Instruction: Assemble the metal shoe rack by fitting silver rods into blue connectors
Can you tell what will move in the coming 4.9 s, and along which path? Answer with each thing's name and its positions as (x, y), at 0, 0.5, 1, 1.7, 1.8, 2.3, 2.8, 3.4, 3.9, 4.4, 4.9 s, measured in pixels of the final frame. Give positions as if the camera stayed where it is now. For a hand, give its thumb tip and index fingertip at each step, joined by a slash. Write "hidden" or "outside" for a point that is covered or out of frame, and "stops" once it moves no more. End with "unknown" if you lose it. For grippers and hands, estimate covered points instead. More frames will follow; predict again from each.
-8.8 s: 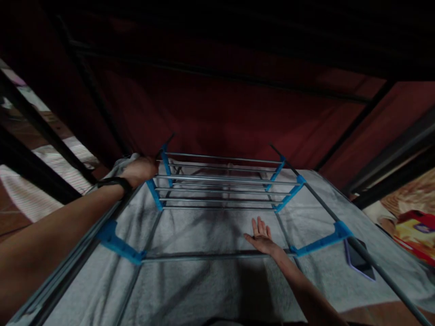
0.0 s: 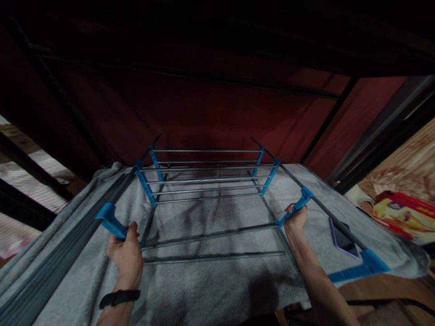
silver metal rod: (215, 257) (215, 257) (215, 257) (221, 254) (227, 254) (225, 255) (225, 242) (224, 234) (224, 234) (224, 232) (224, 228)
right hand: (300, 203)/(296, 209) (295, 198)/(291, 202) (275, 234)/(275, 231) (241, 257)/(234, 256) (243, 256)/(237, 256) (236, 256)/(234, 254) (237, 247)/(236, 243) (234, 239)/(234, 234) (234, 240)/(233, 235) (233, 237)/(232, 232) (234, 229)/(233, 226)

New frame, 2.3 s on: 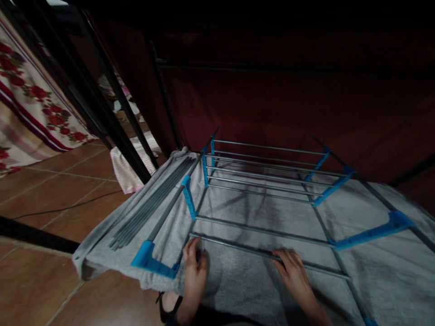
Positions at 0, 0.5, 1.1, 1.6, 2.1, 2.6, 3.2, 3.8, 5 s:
silver metal rod: (262, 254) (265, 242) (266, 233) (266, 234) (265, 232) (267, 228) (266, 226) (261, 223) (261, 221)
left hand: (202, 253)/(200, 240) (197, 230)/(189, 220) (197, 221)/(190, 209) (197, 223)/(191, 210) (199, 226)/(190, 212) (201, 228)/(189, 214) (202, 229)/(189, 214) (205, 227)/(187, 210) (255, 225)/(261, 221)
right hand: (274, 261)/(272, 257) (278, 253)/(277, 248) (276, 243)/(276, 238) (276, 244)/(275, 239) (275, 240)/(274, 235) (279, 234)/(277, 229) (279, 234)/(276, 229) (273, 227)/(272, 226) (272, 229)/(271, 223)

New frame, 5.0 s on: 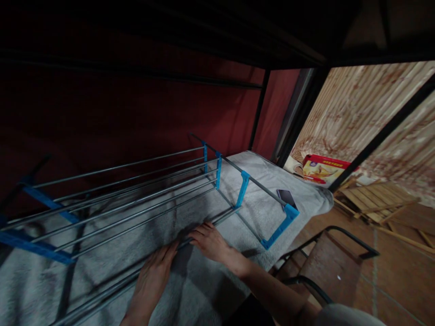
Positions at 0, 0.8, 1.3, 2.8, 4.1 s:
silver metal rod: (178, 244) (179, 241) (175, 244) (171, 244) (165, 251)
left hand: (172, 256)/(179, 244) (159, 257)/(176, 240) (164, 261)/(181, 240) (160, 257)/(175, 239) (156, 262)/(173, 241)
right hand: (190, 243)/(188, 239) (244, 198)/(240, 192) (239, 193)/(239, 197) (235, 188)/(233, 197) (233, 191)/(232, 200)

